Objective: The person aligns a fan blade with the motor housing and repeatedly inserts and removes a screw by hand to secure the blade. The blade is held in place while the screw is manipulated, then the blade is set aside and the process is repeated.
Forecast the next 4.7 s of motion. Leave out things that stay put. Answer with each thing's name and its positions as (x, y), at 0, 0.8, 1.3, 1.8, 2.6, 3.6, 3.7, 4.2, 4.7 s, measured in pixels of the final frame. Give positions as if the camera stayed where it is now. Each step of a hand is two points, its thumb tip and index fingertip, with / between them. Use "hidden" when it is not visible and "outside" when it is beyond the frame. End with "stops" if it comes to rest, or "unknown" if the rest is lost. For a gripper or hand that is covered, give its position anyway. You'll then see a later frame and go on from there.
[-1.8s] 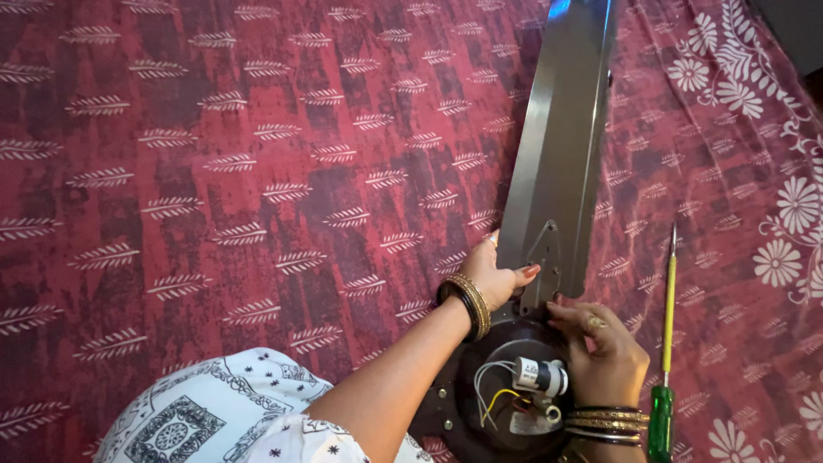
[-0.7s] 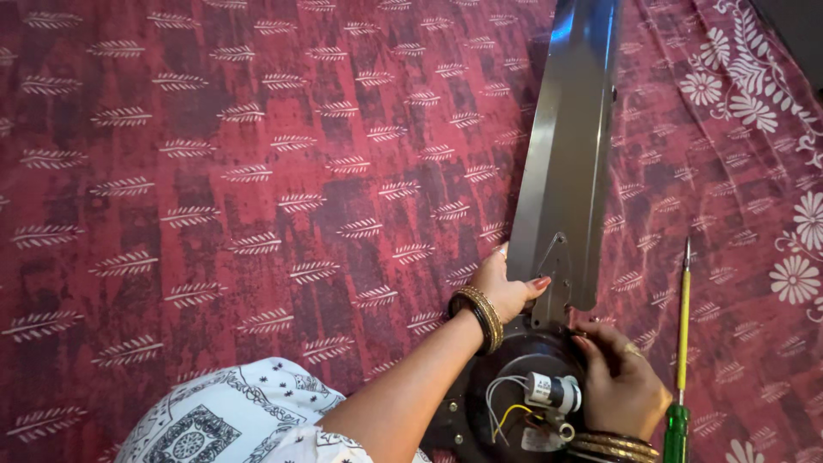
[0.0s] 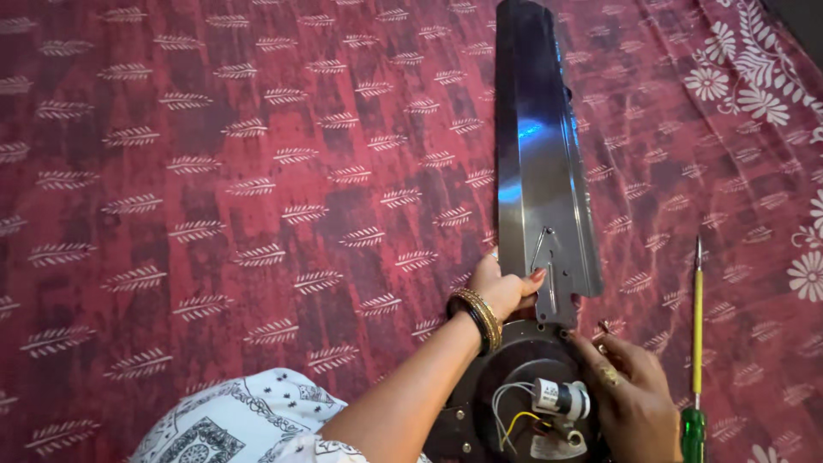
dark brown fan blade: (540, 174) (541, 168) (544, 166) (543, 167) (543, 167) (581, 169) (579, 158) (574, 162) (605, 164)
left hand: (541, 279)/(532, 252) (538, 280)/(530, 249) (540, 278)/(532, 247) (539, 279)/(532, 243) (535, 285)/(525, 253) (541, 286)/(530, 246) (541, 289)/(527, 242) (551, 289)/(543, 247) (555, 291)/(539, 245)
right hand: (590, 370)/(576, 337) (589, 375)/(574, 336) (595, 376)/(579, 340) (591, 377)/(573, 338) (599, 377)/(583, 334) (602, 363)/(600, 332) (600, 366)/(600, 338) (597, 347)/(604, 337) (588, 349)/(601, 337)

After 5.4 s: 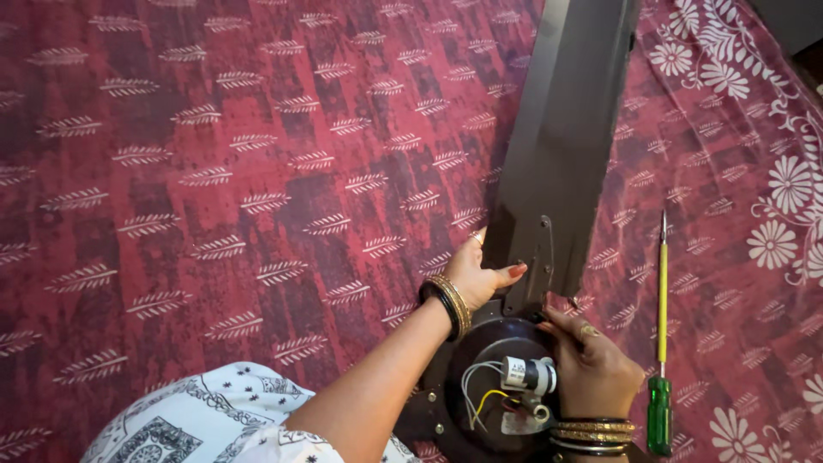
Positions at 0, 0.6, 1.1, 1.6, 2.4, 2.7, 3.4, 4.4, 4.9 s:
dark brown fan blade: (561, 139) (544, 135) (546, 137) (556, 139) (553, 142) (546, 144) (522, 145) (468, 97) (524, 132)
small metal screw: (540, 314) (531, 311) hidden hidden (537, 306) (533, 298) hidden hidden hidden
left hand: (526, 271)/(515, 224) (516, 264)/(504, 223) (521, 265)/(511, 226) (530, 265)/(519, 223) (528, 265)/(515, 222) (528, 265)/(514, 221) (514, 259)/(510, 226) (472, 355)/(422, 277) (436, 448)/(408, 356)
right hand: (553, 322)/(557, 306) (544, 318)/(543, 304) (551, 325)/(544, 307) (545, 320)/(540, 305) (546, 308)/(551, 295) (544, 311)/(546, 289) (609, 379)/(615, 363) outside outside

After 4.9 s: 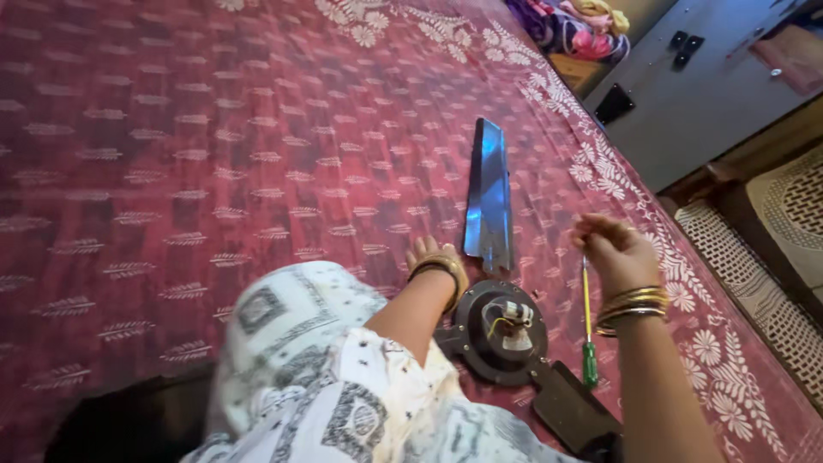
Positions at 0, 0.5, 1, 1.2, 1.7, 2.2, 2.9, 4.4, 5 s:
dark brown fan blade: (489, 195) (489, 195) (489, 195) (489, 195) (481, 184) (481, 189) (479, 197) (475, 207) (476, 210)
left hand: (460, 277)/(445, 246) (505, 296)/(494, 265) (550, 328)/(533, 291) (555, 311)/(536, 276) (512, 244)/(513, 234) (484, 263)/(479, 255) (461, 247)/(461, 244) (485, 221)/(464, 216) (483, 219)/(464, 224)
right hand: (591, 238)/(587, 223) (584, 326)/(573, 307) (613, 341)/(604, 316) (609, 337)/(603, 310) (589, 331)/(584, 310) (552, 319)/(541, 293) (544, 301)/(527, 271) (544, 271)/(533, 254) (526, 260)/(514, 253)

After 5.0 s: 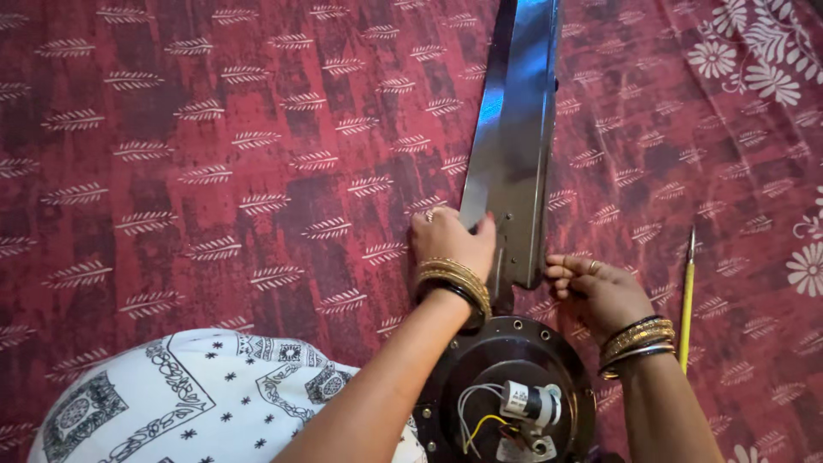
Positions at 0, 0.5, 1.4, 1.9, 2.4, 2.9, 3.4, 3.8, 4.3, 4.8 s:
dark brown fan blade: (513, 148) (518, 140) (527, 148) (532, 154) (532, 156) (558, 161) (559, 161) (574, 153) stops
small metal screw: hidden hidden hidden hidden hidden hidden hidden (549, 347) (546, 330) (539, 327)
left hand: (487, 219)/(454, 223) (484, 225)/(481, 204) (487, 236)/(491, 213) (492, 245)/(495, 218) (491, 248)/(496, 221) (494, 252)/(503, 231) (501, 254)/(507, 229) (495, 251)/(503, 215) stops
right hand: (572, 278)/(552, 261) (597, 343)/(588, 310) (556, 372)/(545, 338) (547, 359)/(538, 342) (558, 374)/(548, 338) (579, 364)/(571, 338) (571, 357)/(564, 332) (568, 351)/(566, 340) (556, 340)/(559, 326) (544, 339)/(562, 316)

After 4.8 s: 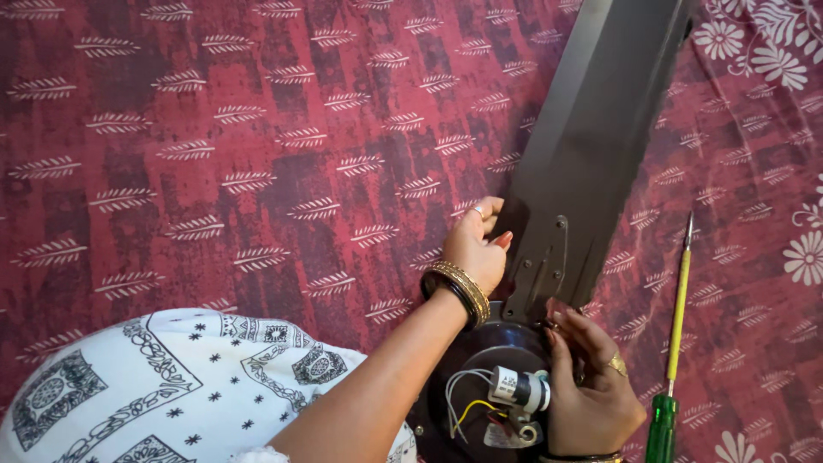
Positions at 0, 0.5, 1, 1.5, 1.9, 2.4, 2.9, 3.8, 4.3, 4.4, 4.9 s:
dark brown fan blade: (592, 144) (589, 139) (580, 139) (584, 142) (578, 139) (588, 138) (579, 133) (572, 132) stops
small metal screw: (550, 322) (551, 324) (546, 323) (544, 323) (543, 323) (541, 322) (577, 337) (583, 343) (581, 342) (580, 341) (574, 341)
right hand: (555, 334)/(574, 311) (553, 335)/(573, 315) (551, 334)/(564, 316) (551, 338)/(551, 308) (545, 333)/(555, 308) (548, 328)/(559, 316) (585, 342)/(590, 326) (567, 362)/(558, 330) (565, 359)/(556, 329) (566, 358)/(557, 329) (563, 353)/(548, 329)

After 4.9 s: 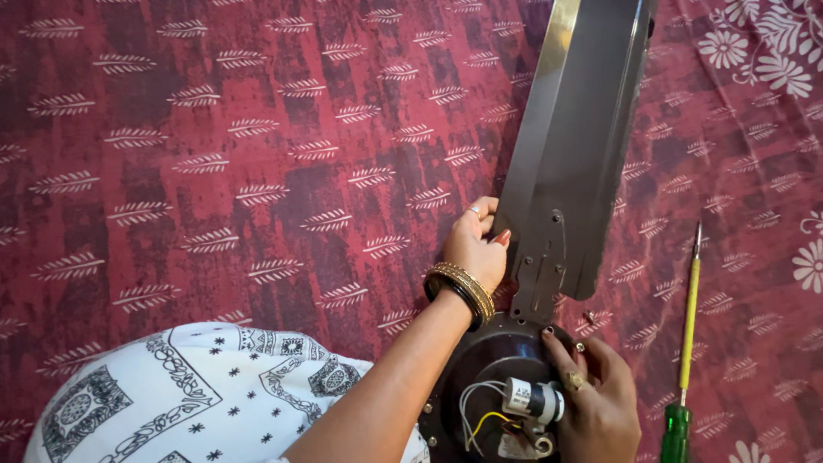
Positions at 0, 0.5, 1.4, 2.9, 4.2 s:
dark brown fan blade: (572, 144) (572, 146) (588, 150) (587, 152) (583, 154)
small metal screw: (579, 347) (592, 351) (591, 343) (557, 326) (548, 319)
right hand: (568, 359)/(553, 335) (580, 369)/(568, 336) (575, 371)/(565, 333) (570, 334)/(577, 315) (548, 341)/(556, 315)

